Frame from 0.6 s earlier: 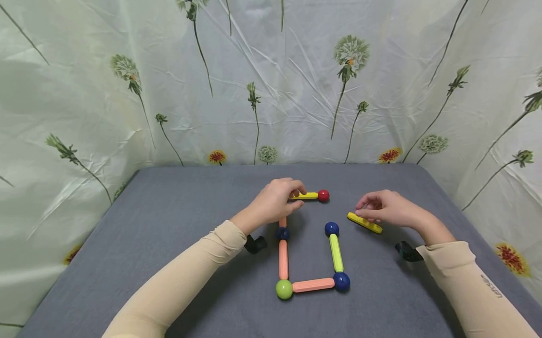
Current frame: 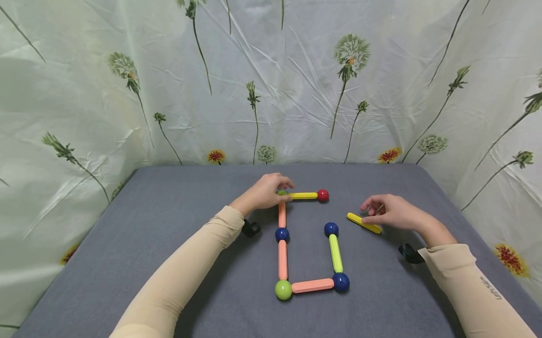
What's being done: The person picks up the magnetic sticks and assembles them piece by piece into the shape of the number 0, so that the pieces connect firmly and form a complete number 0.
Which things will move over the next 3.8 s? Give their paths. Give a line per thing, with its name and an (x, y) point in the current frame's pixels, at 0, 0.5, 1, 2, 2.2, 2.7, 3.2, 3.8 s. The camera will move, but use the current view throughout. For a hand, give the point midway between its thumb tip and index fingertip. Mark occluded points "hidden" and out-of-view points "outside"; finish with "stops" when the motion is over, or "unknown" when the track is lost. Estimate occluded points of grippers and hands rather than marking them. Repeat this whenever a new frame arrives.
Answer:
yellow magnetic stick: (364, 223) (363, 222) (362, 223) (338, 205) (332, 205) (327, 207) (324, 212) (321, 209)
right hand: (360, 218) (360, 223) (361, 227) (338, 209) (333, 209) (327, 211) (325, 216) (321, 215)

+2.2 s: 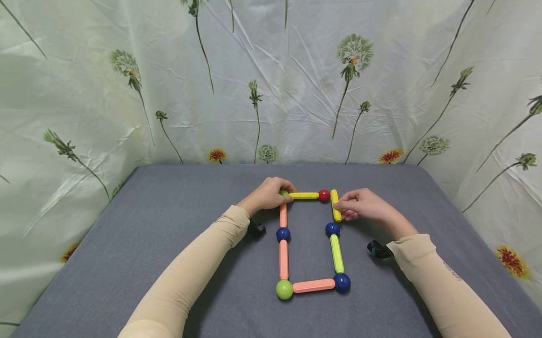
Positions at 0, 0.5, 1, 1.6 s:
yellow magnetic stick: (336, 206) (331, 208) (329, 212) (325, 210)
right hand: (334, 209) (328, 212) (327, 217) (322, 215)

